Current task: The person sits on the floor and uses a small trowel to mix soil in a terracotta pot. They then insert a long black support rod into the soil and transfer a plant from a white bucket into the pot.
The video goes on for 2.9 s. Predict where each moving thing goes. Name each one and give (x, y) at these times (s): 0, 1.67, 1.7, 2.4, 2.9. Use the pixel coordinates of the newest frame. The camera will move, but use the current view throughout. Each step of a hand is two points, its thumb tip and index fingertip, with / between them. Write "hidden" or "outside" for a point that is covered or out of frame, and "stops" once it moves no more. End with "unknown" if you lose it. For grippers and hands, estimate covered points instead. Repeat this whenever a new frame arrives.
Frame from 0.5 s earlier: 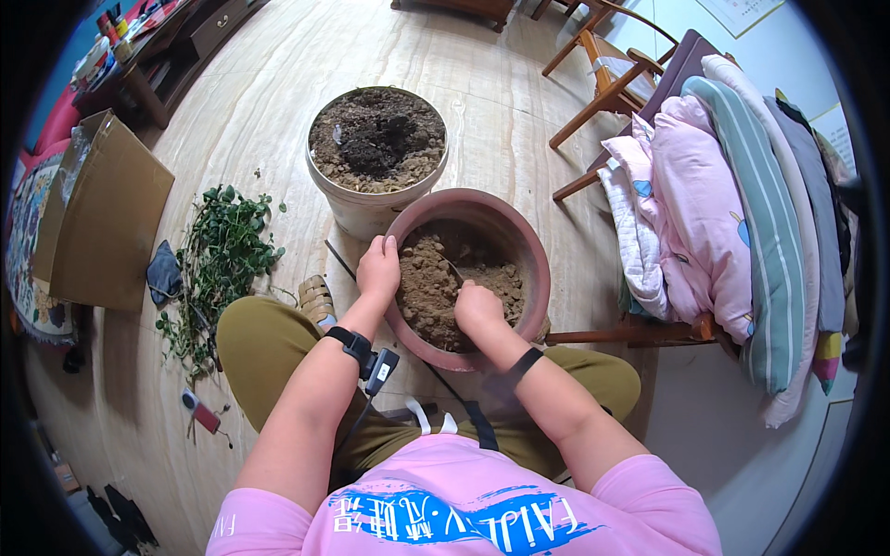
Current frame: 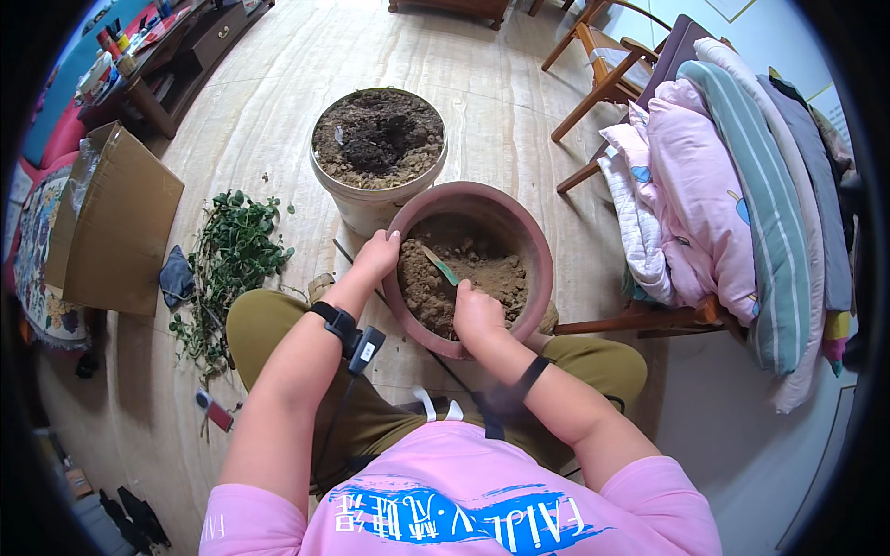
small green trowel: (446, 271) (504, 258) (496, 259) (474, 274) (474, 288)
left hand: (396, 230)/(386, 235) (415, 262)/(380, 242) (414, 265)/(378, 244) (422, 244)/(380, 225) (377, 175)/(346, 168)
right hand: (466, 301)/(467, 295) (504, 268)/(510, 270) (498, 269)/(504, 272) (487, 283)/(495, 284) (502, 307)/(503, 303)

